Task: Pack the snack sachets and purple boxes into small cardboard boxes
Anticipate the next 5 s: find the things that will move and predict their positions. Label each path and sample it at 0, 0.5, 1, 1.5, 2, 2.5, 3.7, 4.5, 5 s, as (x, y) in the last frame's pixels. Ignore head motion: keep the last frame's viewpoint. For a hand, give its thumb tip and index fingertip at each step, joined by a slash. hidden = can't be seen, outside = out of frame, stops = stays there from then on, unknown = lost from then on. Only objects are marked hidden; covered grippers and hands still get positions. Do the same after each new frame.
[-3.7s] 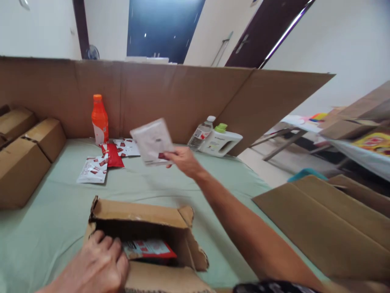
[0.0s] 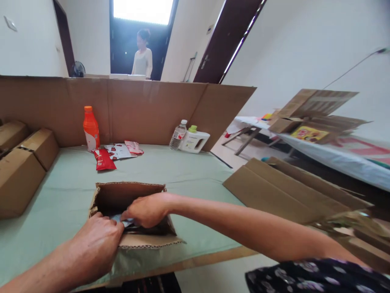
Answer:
small cardboard box: (134, 216) (134, 217) (133, 218) (135, 229) (134, 226) (132, 224) (136, 211) (136, 215) (99, 206)
pink snack sachet: (134, 148) (131, 145) (150, 147) (132, 213) (123, 208) (123, 210) hidden hidden hidden
right hand: (139, 221)/(128, 228) (130, 148)/(132, 145) (149, 145)/(150, 146) (157, 199)/(149, 206) (135, 210)/(138, 210) (134, 212)/(134, 209) (163, 227)/(152, 195) (159, 251)/(149, 210) (136, 197)/(120, 188)

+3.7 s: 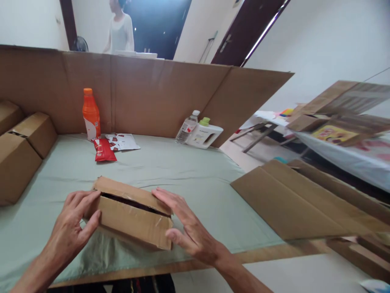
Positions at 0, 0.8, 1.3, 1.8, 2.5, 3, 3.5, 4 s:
small cardboard box: (133, 213) (133, 215) (92, 203) (57, 155) (54, 136) stops
small cardboard box with barcode: (292, 199) (292, 199) (292, 199) (292, 199) (292, 199) (292, 199) (326, 198) (242, 181)
left hand: (96, 209)/(100, 193) (100, 211)/(108, 200) (81, 240)/(83, 213) (66, 166)/(56, 157) (63, 143)/(53, 134) (82, 195)/(79, 186) (139, 236)/(145, 215) (154, 271)/(158, 238)
right hand: (162, 233)/(152, 195) (155, 256)/(147, 209) (134, 193)/(117, 183) (93, 196)/(87, 188) (94, 198)/(87, 194) (95, 191)/(87, 188) (260, 164)/(261, 155) (247, 180)/(246, 187)

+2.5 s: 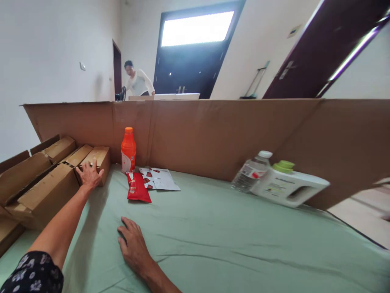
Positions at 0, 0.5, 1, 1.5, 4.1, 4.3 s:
red snack packet: (138, 187) (138, 187) (138, 187) (138, 187) (138, 187) (225, 268)
left hand: (102, 170)/(95, 161) (110, 234)/(108, 219) outside outside unknown
right hand: (122, 241)/(115, 234) (125, 234)/(117, 227) outside outside (256, 269)/(253, 248) (221, 272)/(216, 261)

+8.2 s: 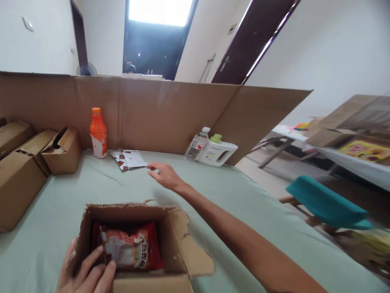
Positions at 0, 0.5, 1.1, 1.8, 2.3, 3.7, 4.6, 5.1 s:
small cardboard box with barcode: (134, 248) (139, 251) (145, 254) (146, 274) (134, 273) (140, 253) (130, 279) (131, 267)
red snack packet: (127, 247) (126, 252) (134, 241) (132, 249) (136, 248) (145, 268) (143, 267) (134, 266)
white snack sachet: (134, 159) (142, 165) (186, 210) (192, 209) (181, 241) (141, 243) (142, 256) (132, 254)
white snack sachet with brown squares: (121, 161) (121, 161) (121, 161) (121, 161) (121, 161) (148, 158) (134, 245) (134, 245)
right hand: (151, 171)/(146, 168) (149, 175)/(147, 173) (190, 234)/(183, 214) (189, 221)/(183, 221) (229, 260)/(211, 272) (155, 162)/(152, 164) (213, 248)/(193, 241) (176, 274)/(160, 257)

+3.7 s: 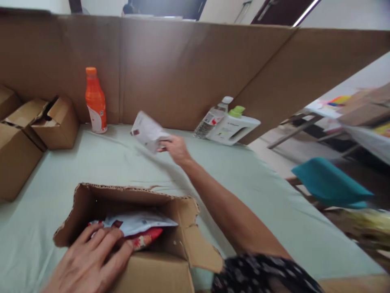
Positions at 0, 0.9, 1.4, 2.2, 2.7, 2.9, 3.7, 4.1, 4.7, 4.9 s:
small cardboard box with barcode: (134, 236) (123, 261) (123, 249) (133, 237) (24, 184) (6, 177) (5, 192) stops
red snack packet: (140, 239) (138, 243) (129, 244) stops
white snack sachet: (137, 222) (137, 236) (127, 233) stops
white snack sachet with brown squares: (149, 133) (128, 226) (128, 226) hidden hidden hidden hidden hidden hidden hidden
left hand: (105, 266)/(133, 244) (99, 291)/(136, 266) (73, 262)/(63, 225) (96, 252)/(105, 221) (32, 207)/(22, 194) (30, 195)/(7, 180) (139, 213)/(133, 205) unknown
right hand: (157, 138)/(153, 140) (220, 236)/(196, 226) (172, 253)/(156, 237) (178, 245)/(177, 215) (64, 198)/(57, 177) (67, 235)/(56, 227) unknown

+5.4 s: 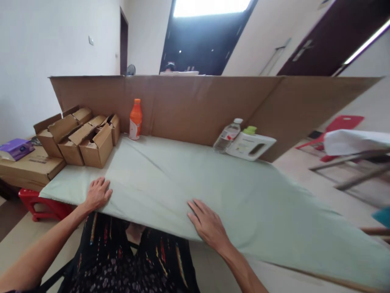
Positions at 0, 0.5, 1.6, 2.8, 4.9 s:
small cardboard box with barcode: (97, 146) (97, 146) (96, 147) (107, 156) (99, 148)
left hand: (112, 190)/(110, 183) (96, 168)/(90, 163) (100, 168)/(84, 160) (105, 175)/(90, 159) (117, 178)/(118, 169)

